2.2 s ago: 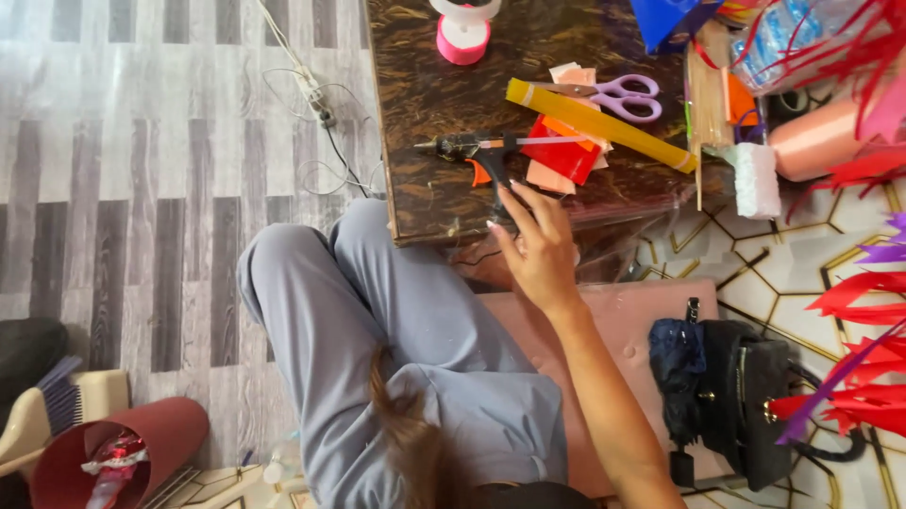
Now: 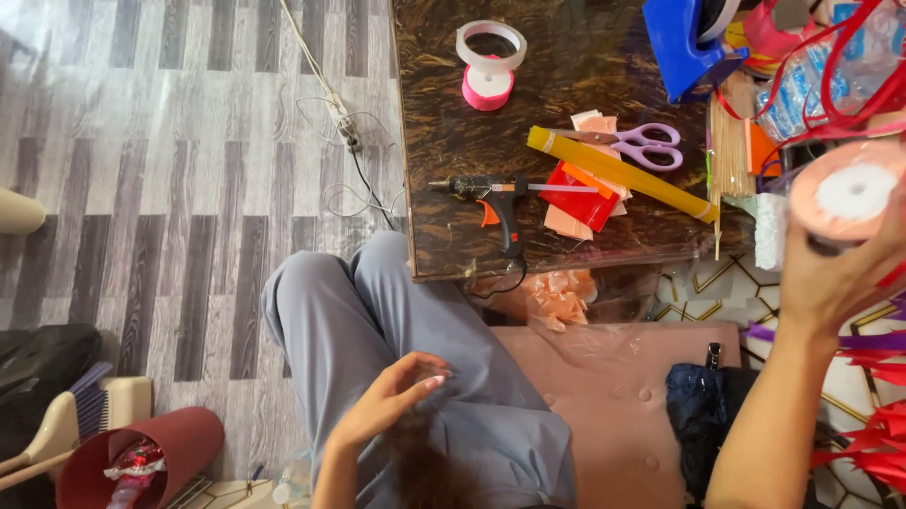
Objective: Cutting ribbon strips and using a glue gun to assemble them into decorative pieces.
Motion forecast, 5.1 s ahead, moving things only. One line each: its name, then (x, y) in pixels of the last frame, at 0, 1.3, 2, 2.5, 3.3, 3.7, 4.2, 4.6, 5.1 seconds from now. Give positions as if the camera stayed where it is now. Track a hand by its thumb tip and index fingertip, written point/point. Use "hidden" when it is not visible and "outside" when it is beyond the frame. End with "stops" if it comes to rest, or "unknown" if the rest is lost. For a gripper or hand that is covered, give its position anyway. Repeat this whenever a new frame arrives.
wrapped stack of peach ribbon rolls: (852, 195) (440, 430) (503, 416) (453, 461) (754, 338) (852, 183) (815, 203) stops
single peach ribbon roll: hidden hidden hidden (484, 360) (297, 366) (282, 366) (335, 354) (397, 328) (408, 327)
left hand: (438, 380)/(444, 371) (430, 290)/(435, 331) (388, 265)/(400, 292) (505, 427)/(438, 305) (254, 404)/(282, 329) (217, 396)/(293, 328) (303, 389)/(338, 319) (360, 341)/(396, 311) (378, 336)/(416, 313)
right hand: (805, 189)/(903, 193) (476, 355)/(583, 248) (579, 360)/(553, 289) (482, 432)/(514, 293) (707, 280)/(828, 257) (839, 141)/(891, 165) unknown

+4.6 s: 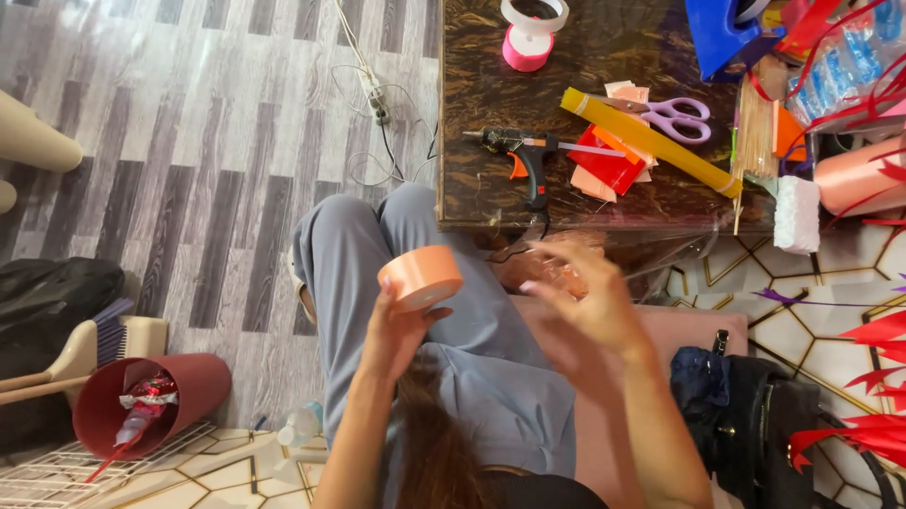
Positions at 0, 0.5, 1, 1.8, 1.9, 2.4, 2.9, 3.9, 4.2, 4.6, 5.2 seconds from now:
black hot glue gun: (528, 147) (528, 147) (514, 150) (463, 92) (466, 87) (473, 102) stops
single peach ribbon roll: (420, 277) (431, 278) (392, 291) (356, 300) (358, 301) (405, 247) (461, 242) (486, 272) (487, 257) (472, 257) (469, 267)
left hand: (386, 284)/(421, 264) (403, 281)/(439, 267) (364, 291)/(395, 282) (332, 311)/(354, 292) (339, 312)/(359, 286) (344, 265)/(413, 223) (438, 232)/(431, 193) (469, 308)/(470, 214) (479, 276)/(461, 214) (472, 282)/(453, 218) (474, 297)/(455, 224)
right hand: (530, 287)/(535, 248) (521, 205)/(551, 181) (500, 187)/(539, 175) (447, 108)/(472, 114) (448, 99)/(479, 110) (461, 157)/(483, 148) (479, 266)/(486, 202) (514, 316)/(540, 245) (515, 283)/(532, 242) (505, 288)/(526, 241) (505, 295)/(515, 278)

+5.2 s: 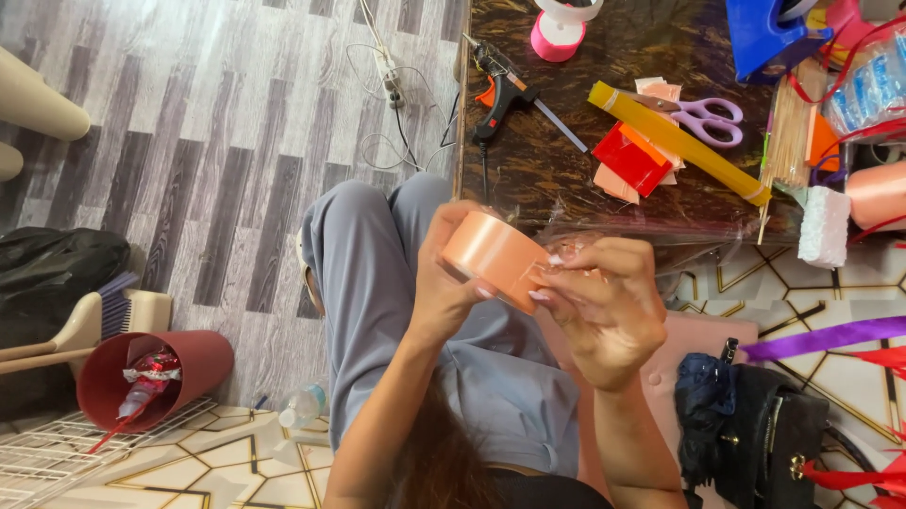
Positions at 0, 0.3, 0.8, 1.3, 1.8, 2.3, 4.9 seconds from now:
single peach ribbon roll: (495, 259) (490, 260) (476, 253) (466, 242) (459, 239) (454, 242) (606, 272)
left hand: (499, 290)/(480, 213) (500, 302)/(471, 214) (497, 298)/(467, 216) (475, 282)/(457, 201) (475, 265)/(455, 193) (457, 257)/(453, 194) (612, 261)/(570, 250)
right hand: (533, 291)/(544, 273) (539, 288)/(547, 284) (518, 293)/(527, 276) (498, 291)/(508, 283) (502, 278)/(510, 276) (497, 286)/(506, 285) unknown

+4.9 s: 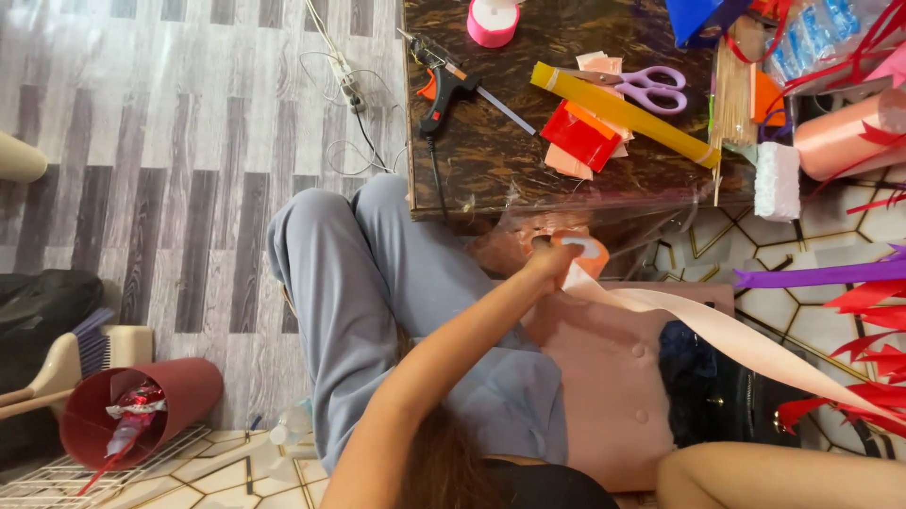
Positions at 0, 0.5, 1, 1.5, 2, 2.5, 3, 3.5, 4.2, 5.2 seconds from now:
long peach ribbon strip: (736, 339) (741, 262) (666, 208) (543, 205) (467, 218) (425, 257) (433, 287) (437, 258) (456, 232) (459, 266)
lilac-handled scissors: (630, 85) (630, 85) (630, 85) (630, 85) (630, 85) (637, 90) (632, 90) (650, 76) (570, 312) (523, 324)
left hand: (586, 243)/(545, 237) (574, 242)/(532, 238) (584, 214)/(611, 182) (538, 215)/(552, 213) (468, 228)/(480, 217) (415, 247)/(423, 266) (427, 288)/(424, 297) (433, 253)/(436, 290) (464, 235)/(454, 259) (464, 263)/(460, 286)

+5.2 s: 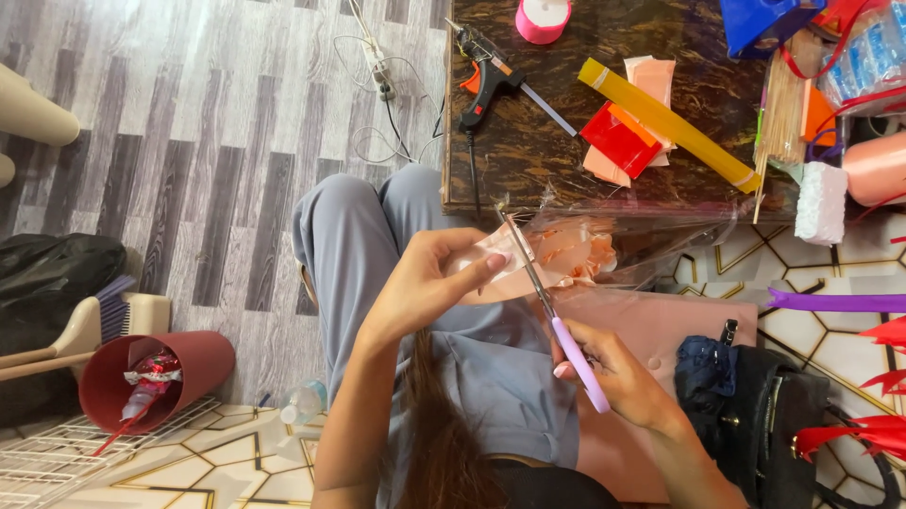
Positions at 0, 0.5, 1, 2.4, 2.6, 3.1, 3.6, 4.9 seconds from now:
long peach ribbon strip: (495, 257) (495, 253) (502, 254) (509, 276) (506, 269) (461, 260) (455, 259) (352, 196)
lilac-handled scissors: (555, 321) (557, 320) (559, 324) (561, 318) (590, 305) (702, 201) (748, 108) (758, 102)
left hand: (503, 255)/(494, 278) (500, 251)/(480, 281) (509, 248)/(485, 283) (516, 268)/(499, 291) (514, 259)/(489, 286) (465, 255)/(464, 283) (463, 255)/(463, 277) (339, 119)/(366, 131)
right hand: (549, 367)/(565, 370) (560, 365)/(559, 368) (554, 371)/(572, 376) (552, 359)/(578, 377) (581, 347)/(580, 366) (702, 234)/(718, 231) (752, 139)/(780, 124) (615, 161)/(638, 134)

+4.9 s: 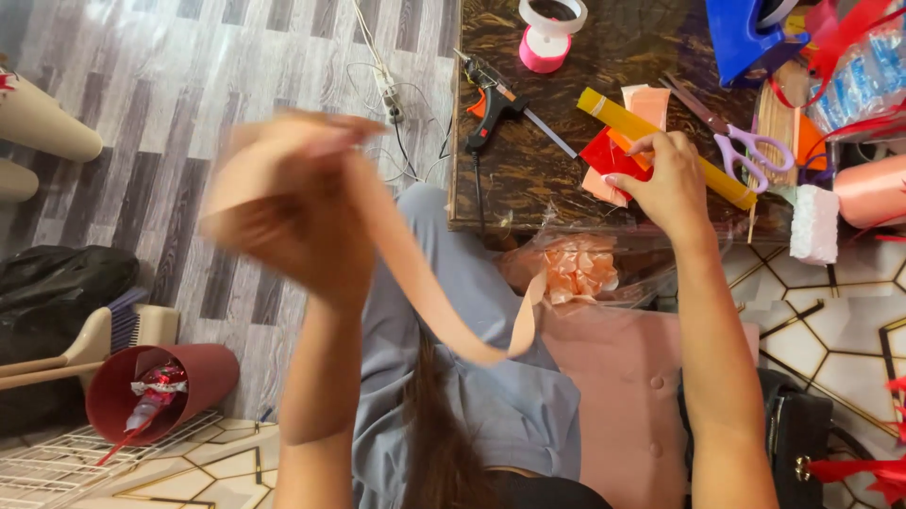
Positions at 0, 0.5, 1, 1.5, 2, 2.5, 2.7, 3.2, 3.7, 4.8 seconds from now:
long peach ribbon strip: (371, 205) (499, 332) (493, 245) (499, 241) (514, 231) (531, 314) stops
stack of red and orange ribbon pieces: (613, 156) (622, 155) (623, 156) (655, 138) (733, 149) (705, 207) (704, 209) (703, 208) (703, 208) (710, 203)
pile of peach ribbon pieces: (603, 188) (603, 188) (603, 188) (603, 188) (635, 147) (630, 144) (625, 141) (641, 143) (635, 140) (698, 110)
left hand: (363, 137)/(385, 147) (504, 228)/(522, 226) (574, 220)/(585, 183) (579, 196)/(583, 191) (595, 181)/(602, 183) (597, 180)/(592, 194) (591, 180)/(586, 192) (616, 197)/(593, 185) (594, 170)/(593, 183) (592, 164)/(608, 115)
right hand: (614, 182)/(635, 156) (619, 182)/(652, 150) (618, 186)/(651, 149) (647, 155)/(660, 141) (749, 132)/(757, 122) (668, 164)/(686, 143) (670, 162)/(686, 143) (672, 161)/(685, 144) (674, 156)/(690, 137) (677, 154)/(687, 132)

